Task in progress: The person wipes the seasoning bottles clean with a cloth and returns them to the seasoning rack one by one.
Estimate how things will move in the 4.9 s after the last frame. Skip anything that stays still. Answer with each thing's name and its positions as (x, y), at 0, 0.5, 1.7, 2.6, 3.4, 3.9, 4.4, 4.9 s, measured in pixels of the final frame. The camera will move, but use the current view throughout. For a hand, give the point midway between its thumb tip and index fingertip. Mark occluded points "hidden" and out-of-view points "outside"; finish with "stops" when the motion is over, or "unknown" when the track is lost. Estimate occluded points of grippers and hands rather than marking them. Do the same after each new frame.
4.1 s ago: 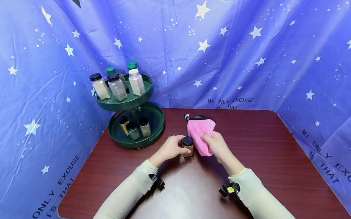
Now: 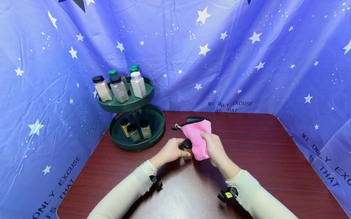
pink cloth with black trim: (197, 136) (198, 144) (198, 139) (200, 137) (204, 136) (204, 136) (202, 136) (199, 142)
right hand: (206, 138) (205, 142) (208, 137) (211, 133) (216, 131) (216, 131) (213, 133) (207, 142)

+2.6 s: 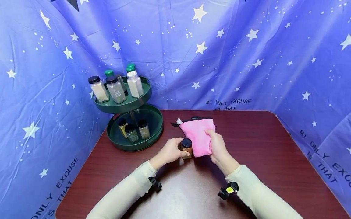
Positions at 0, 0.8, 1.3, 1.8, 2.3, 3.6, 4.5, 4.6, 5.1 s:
right hand: (209, 132) (214, 130) (214, 130) (211, 132) (205, 141) (208, 137) (208, 137) (208, 136) (212, 131)

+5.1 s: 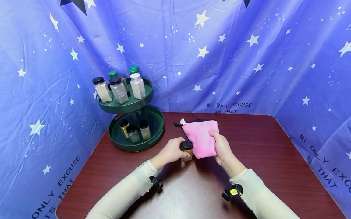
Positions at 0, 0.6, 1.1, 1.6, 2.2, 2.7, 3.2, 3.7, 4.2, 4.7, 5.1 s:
pink cloth with black trim: (201, 137) (203, 138) (203, 138) (203, 137) (200, 139) (198, 145) (199, 142) (200, 140) (197, 147) (200, 139) (201, 139)
right hand: (212, 133) (214, 133) (214, 134) (214, 133) (209, 137) (206, 143) (208, 140) (209, 138) (206, 145) (210, 134) (213, 133)

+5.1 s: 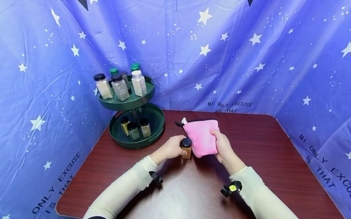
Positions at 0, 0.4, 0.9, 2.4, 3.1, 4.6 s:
right hand: (213, 132) (215, 132) (214, 133) (208, 137) (209, 135) (206, 138)

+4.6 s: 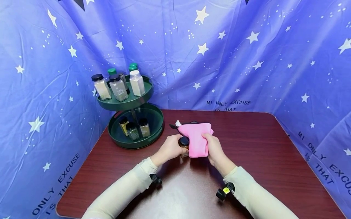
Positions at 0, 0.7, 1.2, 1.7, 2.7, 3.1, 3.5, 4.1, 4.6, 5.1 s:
brown spice bottle with black cap: (184, 146) (185, 146) (184, 146) (184, 145) (180, 131) (182, 133) (185, 133) (182, 129) (181, 127) (177, 126)
left hand: (191, 148) (191, 147) (191, 148) (191, 146) (188, 131) (188, 133) (192, 135) (187, 129) (186, 128) (182, 126)
right hand: (205, 137) (207, 134) (209, 135) (210, 136) (207, 134) (207, 132) (205, 134) (212, 132) (205, 131) (203, 133)

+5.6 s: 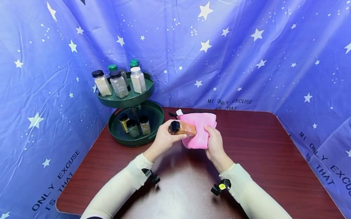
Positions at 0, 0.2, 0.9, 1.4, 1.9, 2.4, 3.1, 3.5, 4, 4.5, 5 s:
brown spice bottle with black cap: (183, 128) (182, 126) (179, 125) (177, 126) (170, 121) (164, 115) (160, 112) (159, 112) (157, 115) stops
pink cloth with black trim: (198, 130) (196, 131) (200, 134) (204, 132) (202, 135) (203, 135) (202, 135) (202, 136) stops
left hand: (188, 129) (187, 128) (185, 125) (183, 126) (176, 121) (170, 116) (166, 112) (164, 113) (162, 115) stops
right hand: (207, 126) (204, 128) (210, 130) (214, 130) (214, 132) (214, 132) (213, 132) (214, 133) stops

